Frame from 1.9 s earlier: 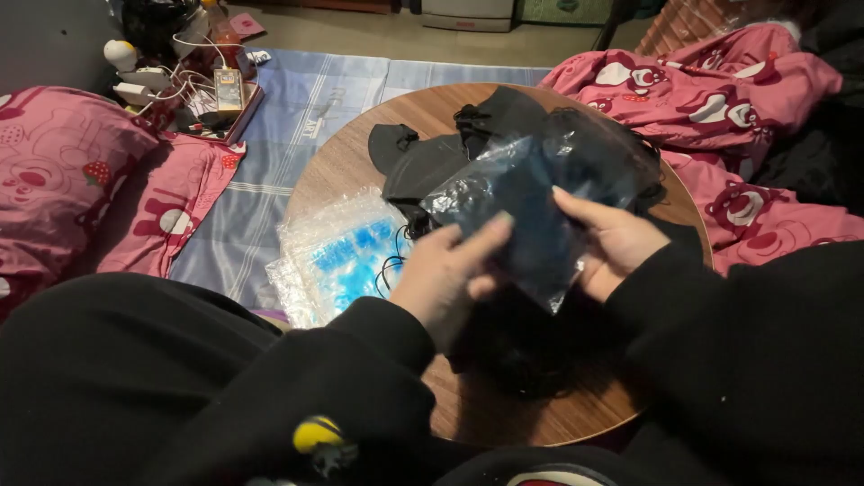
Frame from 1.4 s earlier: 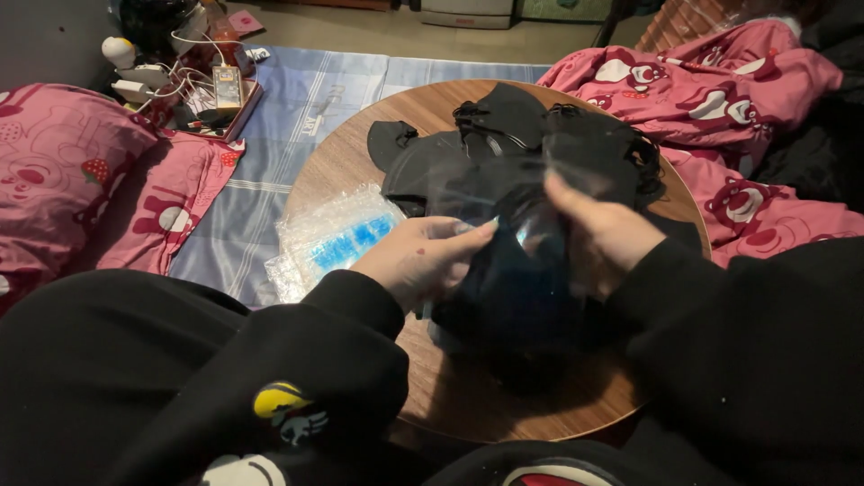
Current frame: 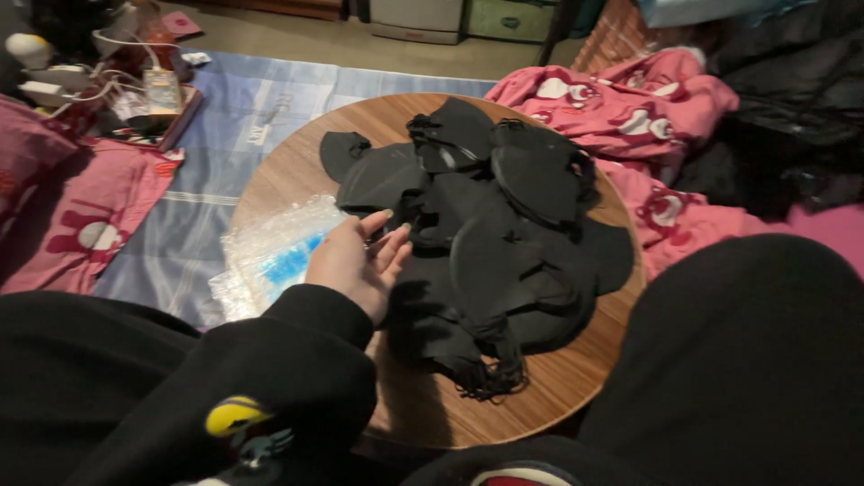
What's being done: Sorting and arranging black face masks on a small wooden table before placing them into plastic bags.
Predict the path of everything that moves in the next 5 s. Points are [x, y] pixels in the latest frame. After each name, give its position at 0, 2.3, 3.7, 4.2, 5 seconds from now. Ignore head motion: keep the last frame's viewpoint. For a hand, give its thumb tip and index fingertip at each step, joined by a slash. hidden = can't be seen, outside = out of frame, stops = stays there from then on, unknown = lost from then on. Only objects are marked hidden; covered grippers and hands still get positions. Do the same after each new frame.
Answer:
stack of black face masks: [489, 267] [489, 267] [511, 220] [467, 270] [448, 269]
black face mask: hidden hidden [501, 276] [505, 259] [510, 235]
left hand: [349, 219]/[383, 214] [364, 248]/[392, 252] [427, 243]/[443, 282] [470, 246]/[479, 278] [445, 250]/[461, 278]

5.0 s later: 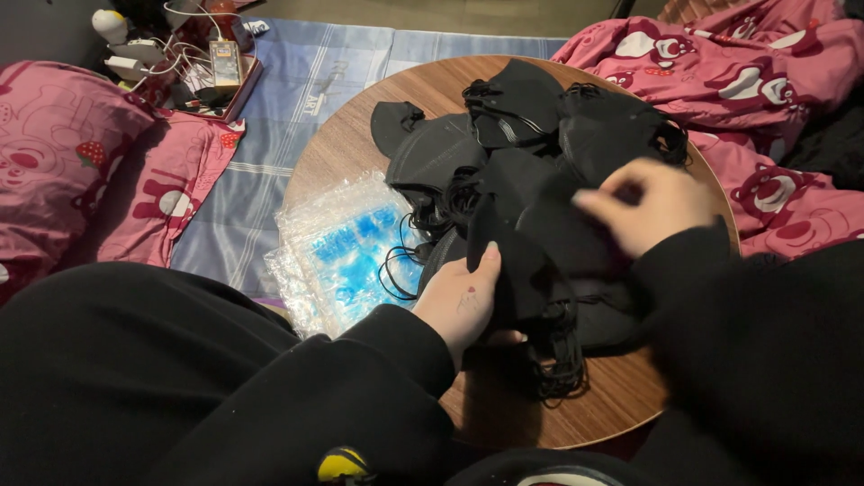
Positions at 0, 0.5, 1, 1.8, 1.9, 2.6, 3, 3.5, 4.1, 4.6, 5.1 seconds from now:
stack of black face masks: [506, 263] [509, 248] [522, 249] [452, 225] [455, 225] [458, 230] [472, 229] [516, 242] [527, 248] [530, 278] [467, 237]
black face mask: [574, 223] [539, 229] hidden hidden hidden hidden hidden hidden hidden hidden hidden
black face mask: hidden hidden hidden [552, 249] [555, 245] [570, 214] [529, 210] hidden hidden hidden hidden
left hand: [502, 240]/[517, 270] [515, 206]/[528, 244] [531, 223]/[529, 261] [432, 205]/[444, 237] [433, 205]/[444, 236] [435, 210]/[455, 239] [475, 195]/[494, 234] [516, 209]/[517, 251] [521, 228]/[519, 273] [540, 246]/[534, 300] [442, 203]/[453, 245]
right hand: [587, 201]/[611, 201] [553, 201]/[552, 177] [536, 218]/[534, 190] [552, 250]/[569, 218] [550, 254]/[568, 215] [593, 192]/[605, 191] [551, 197]/[561, 166] [535, 207]/[530, 188] [523, 219]/[518, 159] [526, 234]/[504, 184] [551, 241]/[565, 207]

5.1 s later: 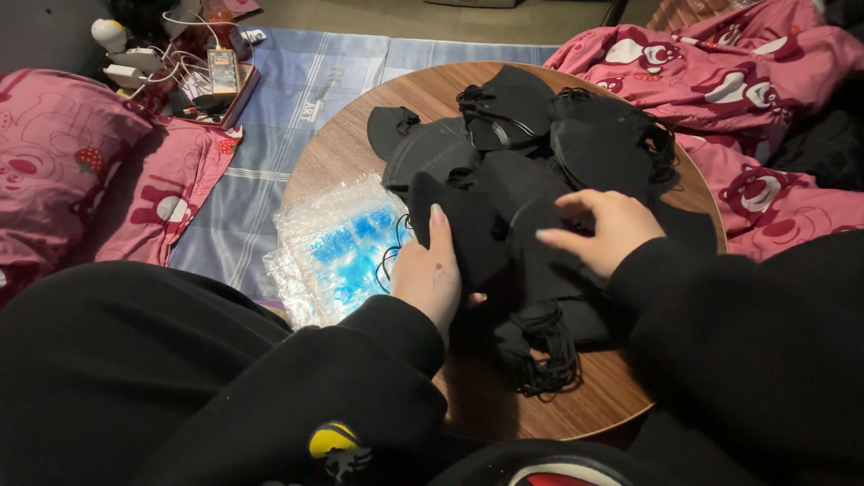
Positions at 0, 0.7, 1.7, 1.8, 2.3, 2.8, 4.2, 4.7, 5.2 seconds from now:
stack of black face masks: [462, 236] [468, 238] [501, 247] [508, 249] [513, 253] [516, 268] [471, 237] [498, 243] [512, 247]
black face mask: [553, 257] [557, 244] [522, 242] [522, 243] hidden hidden hidden hidden hidden
black face mask: hidden hidden hidden hidden hidden hidden [595, 142] [522, 227] hidden
left hand: [438, 204]/[449, 245] [445, 203]/[456, 239] [502, 203]/[502, 255] [510, 208]/[510, 257] [524, 220]/[525, 269] [524, 270]/[526, 293] [447, 211]/[476, 241] [509, 196]/[513, 248] [534, 223]/[529, 262]
right hand: [546, 241]/[559, 208] [568, 236]/[581, 220] [532, 216]/[530, 190] [528, 218]/[525, 191] [525, 224]/[518, 199] [509, 255]/[489, 212] [630, 142]/[632, 136] [527, 208]/[526, 181] [522, 217]/[516, 190]

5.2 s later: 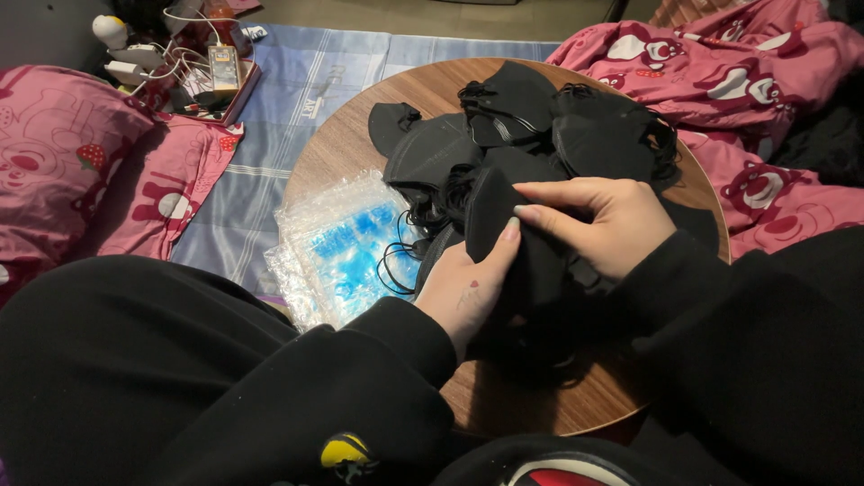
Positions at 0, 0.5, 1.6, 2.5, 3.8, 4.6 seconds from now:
stack of black face masks: [516, 246] [514, 263] [474, 235] [487, 244] [493, 242] [519, 244]
black face mask: hidden hidden [540, 193] [553, 182] [538, 222] hidden
left hand: [539, 222]/[533, 261] [529, 254]/[521, 290] [452, 192]/[464, 241] [464, 201]/[478, 249] [488, 199]/[522, 236] [525, 233]/[519, 273]
right hand: [526, 216]/[520, 189] [498, 235]/[484, 186] [561, 217]/[586, 203] [590, 176]/[618, 169] [558, 189]/[556, 161] [520, 205]/[522, 171]

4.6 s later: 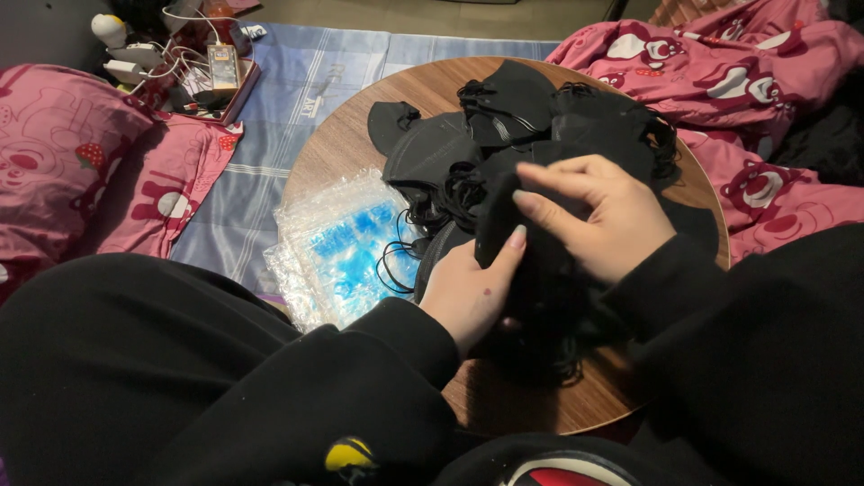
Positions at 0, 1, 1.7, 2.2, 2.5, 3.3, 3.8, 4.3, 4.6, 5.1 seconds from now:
stack of black face masks: [520, 243] [519, 252] [481, 234] [491, 240] [493, 239] [493, 238] [503, 238] [499, 242] [526, 245] [527, 250]
black face mask: hidden [560, 175] [560, 175] [569, 189] [577, 177] [618, 136] [565, 218] [536, 225] hidden hidden
left hand: [525, 232]/[520, 273] [519, 267]/[510, 272] [434, 193]/[471, 236] [456, 197]/[490, 242] [460, 198]/[493, 240] [458, 195]/[498, 238] [506, 205]/[521, 264] [520, 196]/[521, 243] [550, 212]/[535, 251] [541, 221]/[537, 256]
right hand: [521, 204]/[523, 169] [488, 235]/[502, 194] [567, 205]/[573, 185] [601, 212]/[634, 185] [606, 187]/[641, 174] [689, 89]/[698, 94] [579, 151]/[590, 162] [548, 189]/[547, 162] [531, 200]/[530, 177] [531, 206]/[529, 188]

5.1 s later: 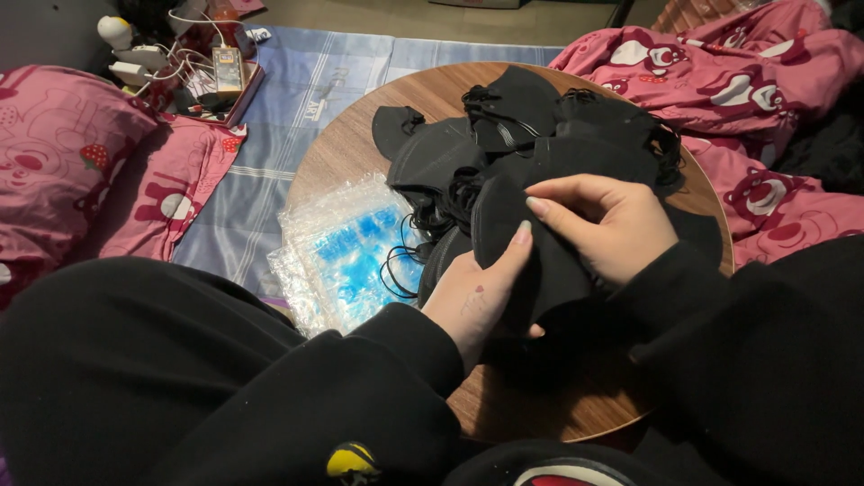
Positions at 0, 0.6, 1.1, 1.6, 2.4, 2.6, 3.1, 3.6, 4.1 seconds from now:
stack of black face masks: [529, 254] [517, 259] [499, 237] [505, 243] [503, 241] [495, 241] [528, 242] [526, 249] [515, 257]
black face mask: [594, 159] [594, 159] [594, 159] [593, 182] [632, 140] [573, 197] [536, 239] hidden hidden
left hand: [543, 224]/[539, 260] [530, 250]/[519, 291] [471, 210]/[488, 248] [486, 215]/[499, 252] [481, 205]/[505, 236] [482, 200]/[512, 235] [547, 203]/[535, 248] [547, 227]/[530, 264] [526, 259]/[520, 286]
right hand: [533, 210]/[531, 192] [504, 236]/[486, 204] [563, 236]/[556, 203] [621, 215]/[660, 174] [689, 98]/[681, 107] [601, 163]/[604, 143] [532, 205]/[534, 176] [531, 207]/[531, 178] [513, 242]/[496, 206]

